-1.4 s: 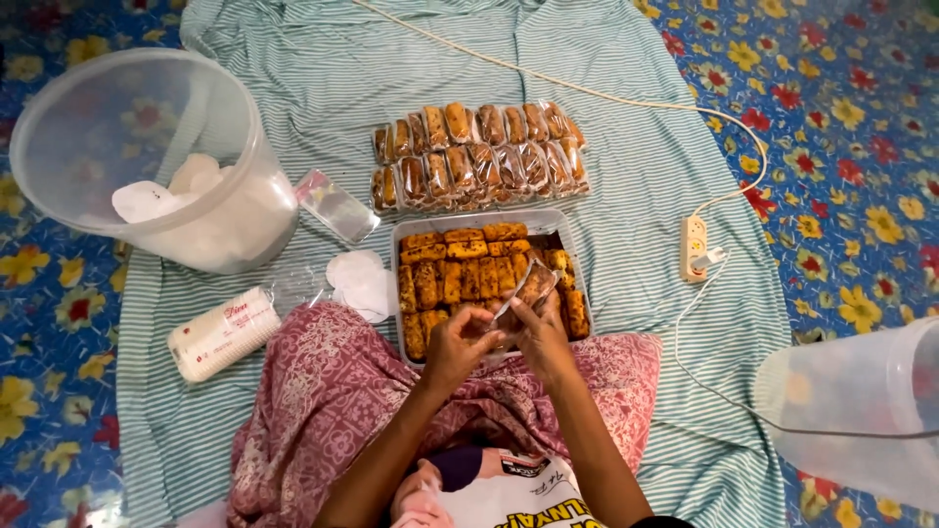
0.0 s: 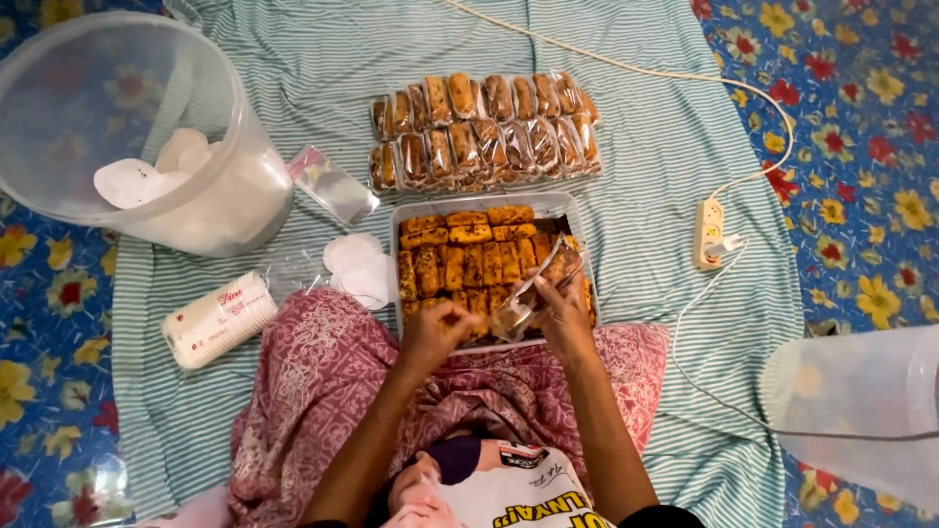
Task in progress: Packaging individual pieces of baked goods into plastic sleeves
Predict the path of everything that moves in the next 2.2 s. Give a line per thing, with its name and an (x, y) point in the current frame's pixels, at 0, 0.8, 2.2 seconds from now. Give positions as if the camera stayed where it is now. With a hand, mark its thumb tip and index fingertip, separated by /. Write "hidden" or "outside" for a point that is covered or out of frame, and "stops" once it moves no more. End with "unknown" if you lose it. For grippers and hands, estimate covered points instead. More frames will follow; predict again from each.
baked pastry in clear plastic sleeve: (538, 289) (540, 278) (502, 326)
left hand: (478, 324)/(470, 313) (484, 309)/(486, 311) (490, 334)/(491, 338)
right hand: (537, 281)/(559, 268) (529, 281)/(553, 263) (488, 325)/(506, 287)

